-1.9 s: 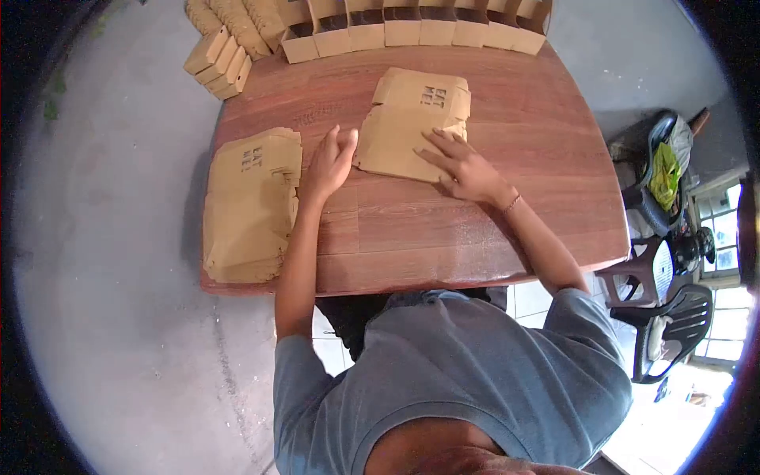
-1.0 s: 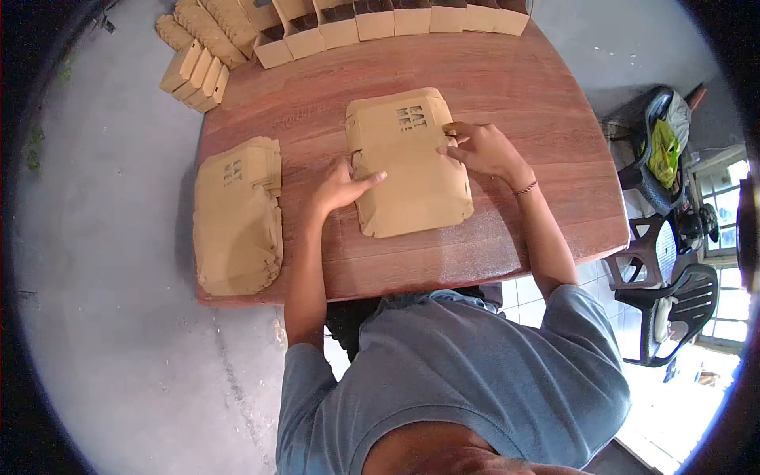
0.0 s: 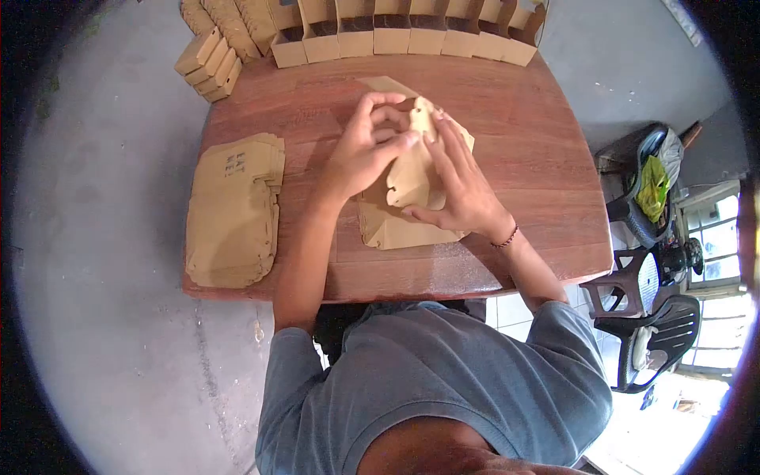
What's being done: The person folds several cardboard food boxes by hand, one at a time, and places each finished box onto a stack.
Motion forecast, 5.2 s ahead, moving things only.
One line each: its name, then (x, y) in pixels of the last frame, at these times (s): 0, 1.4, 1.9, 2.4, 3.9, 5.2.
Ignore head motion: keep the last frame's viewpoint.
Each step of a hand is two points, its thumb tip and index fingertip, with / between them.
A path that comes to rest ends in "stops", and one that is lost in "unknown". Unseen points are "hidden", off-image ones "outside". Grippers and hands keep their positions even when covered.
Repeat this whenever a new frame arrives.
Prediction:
brown cardboard EAT ME food box: (422, 154) (429, 88) (382, 31) (377, 36) (390, 33) (394, 92)
left hand: (412, 134)/(400, 102) (388, 60)/(435, 80) (392, 72)/(405, 63) (390, 71)/(397, 59) (408, 116)/(409, 71) (409, 109)/(403, 86)
right hand: (409, 210)/(417, 134) (422, 145)/(408, 117) (412, 112)/(401, 89) (405, 100)/(413, 87) (398, 104)/(440, 23) (426, 76)/(430, 63)

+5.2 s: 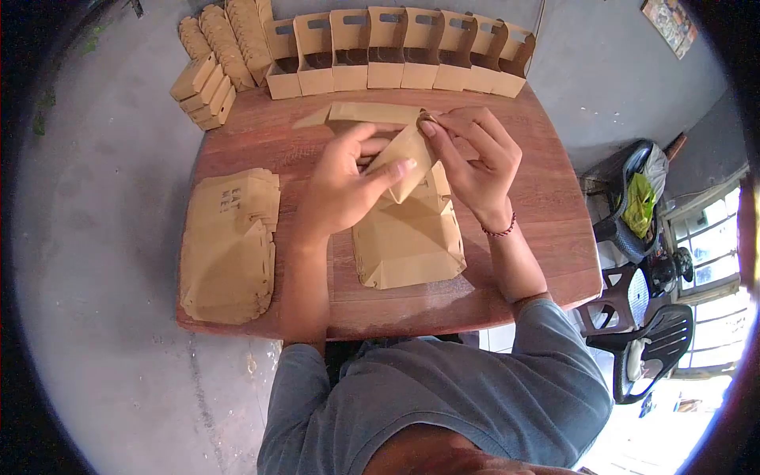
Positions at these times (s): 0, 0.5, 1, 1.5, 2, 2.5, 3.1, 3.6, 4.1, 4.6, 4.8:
brown cardboard EAT ME food box: (398, 145) (383, 154) (385, 157) (395, 159) (398, 154) (377, 133) (366, 118) (392, 118) (373, 108) (400, 104) (420, 102)
left hand: (413, 164)/(405, 137) (383, 139)/(385, 141) (389, 148)/(387, 148) (401, 157)/(396, 154) (409, 164)/(405, 152) (427, 162)/(413, 135) (405, 173)/(402, 150) (396, 161)/(393, 148) (371, 166)/(365, 128) (305, 161)/(302, 107) (319, 141)/(325, 97)
right hand: (429, 129)/(435, 117) (408, 158)/(412, 143) (416, 165)/(413, 154) (426, 171)/(420, 162) (423, 177)/(424, 167) (422, 158)/(451, 152) (416, 175)/(430, 163) (414, 195)/(430, 169) (434, 145)/(459, 91) (499, 123)/(491, 110) (501, 116)/(497, 112)

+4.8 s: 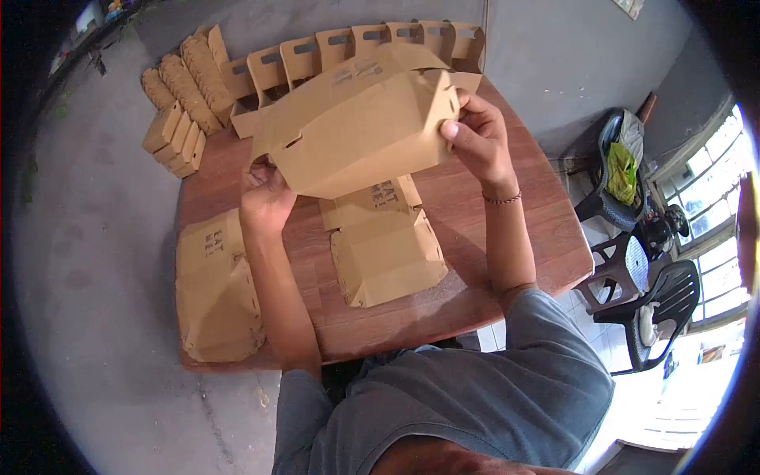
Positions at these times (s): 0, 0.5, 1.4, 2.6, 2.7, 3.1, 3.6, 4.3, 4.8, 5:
brown cardboard EAT ME food box: (359, 125) (394, 110) (397, 134) (383, 172) (383, 173) (389, 166) (378, 160) (356, 116) (342, 107) (338, 110)
left hand: (274, 179)/(274, 137) (312, 141)/(306, 130) (355, 151)/(358, 119) (344, 175)/(350, 168) (347, 176)/(353, 168) (348, 172)/(364, 162) (351, 161)/(355, 144) (314, 150)/(294, 138) (310, 148)/(283, 141) (306, 152)/(280, 148)
right hand: (439, 121)/(436, 117) (412, 131)/(418, 121) (365, 156)/(364, 131) (373, 154)/(361, 161) (369, 159)/(357, 160) (377, 148)/(364, 144) (372, 144)/(370, 134) (380, 176)/(379, 140) (387, 167)/(377, 144) (379, 177)/(372, 162)

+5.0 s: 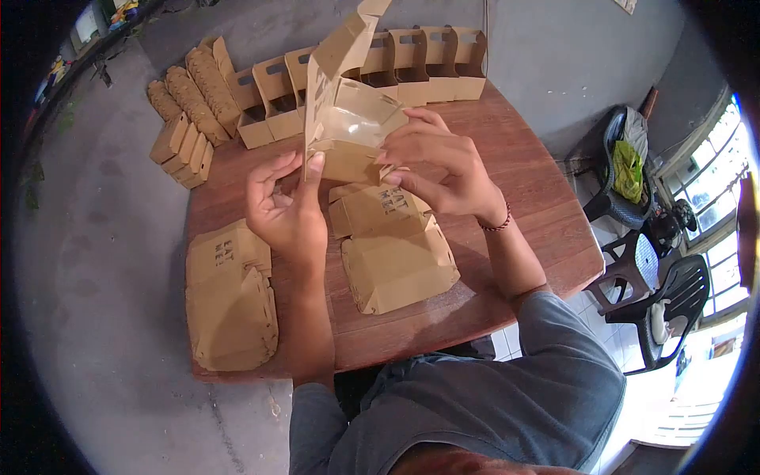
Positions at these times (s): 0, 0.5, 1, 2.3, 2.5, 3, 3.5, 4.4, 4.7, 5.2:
brown cardboard EAT ME food box: (347, 116) (359, 144) (336, 173) (341, 165) (345, 161) (340, 151) (348, 178) (359, 179) (352, 177) (349, 101)
left hand: (315, 159)/(290, 156) (369, 181)/(372, 158) (355, 176)/(359, 171) (375, 191)/(377, 184) (375, 192)/(377, 186) (367, 189)/(368, 184) (366, 213)/(365, 211) (370, 218)/(373, 217) (363, 212)/(364, 213) (314, 178)/(289, 153)
right hand: (390, 182)/(383, 167) (403, 181)/(396, 171) (390, 187)/(380, 174) (394, 201)/(384, 168) (393, 202)/(387, 176) (394, 205)/(394, 180) (395, 219)/(389, 207) (397, 223)/(395, 206) (394, 223)/(389, 205) (395, 166)/(401, 160)

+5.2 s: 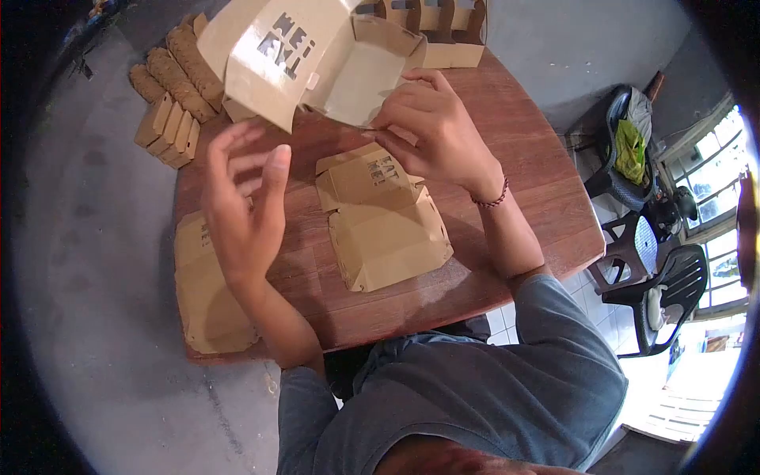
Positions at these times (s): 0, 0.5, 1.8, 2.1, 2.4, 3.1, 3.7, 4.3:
brown cardboard EAT ME food box: (323, 65) (339, 100) (404, 162) (396, 122) (391, 129) (388, 132) (375, 145) (377, 136)
left hand: (283, 152)/(257, 127) (259, 133)/(273, 129) (335, 133)/(317, 132) (347, 137)/(338, 128) (354, 139)/(339, 134) (354, 135)/(342, 132) (341, 137)/(333, 134) (338, 142)/(328, 143)
right hand: (377, 135)/(384, 128) (360, 177)/(351, 142) (399, 119)/(391, 114) (377, 125)/(383, 114) (376, 131)/(384, 124) (376, 124)/(380, 117) (367, 132)/(371, 125) (366, 137)/(368, 131)

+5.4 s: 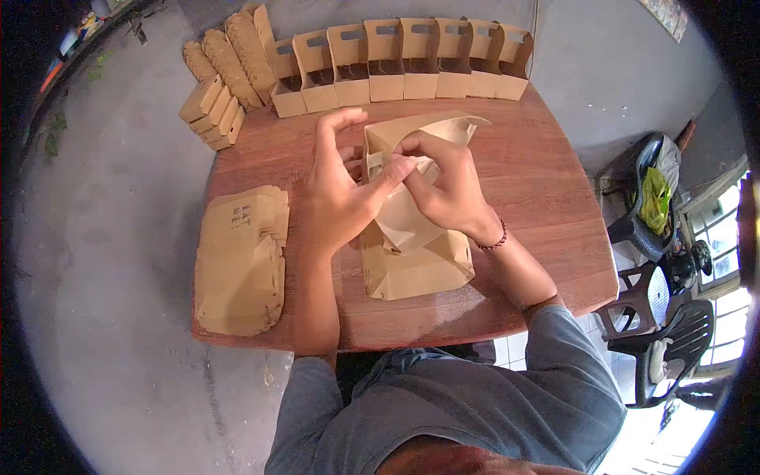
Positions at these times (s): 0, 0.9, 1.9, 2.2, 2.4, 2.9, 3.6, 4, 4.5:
brown cardboard EAT ME food box: (410, 176) (423, 176) (361, 158) (394, 160) (399, 159) (398, 169) (383, 184) (385, 185) (400, 190)
left hand: (395, 149)/(373, 129) (381, 142)/(373, 130) (285, 129)/(283, 125) (313, 137)/(282, 107) (366, 140)/(343, 101) (387, 140)/(375, 120) (390, 151)/(379, 128) (394, 155)/(385, 124) (394, 160)/(376, 137)
right hand: (402, 161)/(398, 150) (394, 149)/(388, 139) (441, 114)/(447, 111) (442, 115)/(453, 118) (432, 124)/(444, 126) (411, 143)/(422, 143) (412, 151)/(421, 154) (408, 158)/(421, 162) (399, 150)/(405, 131)

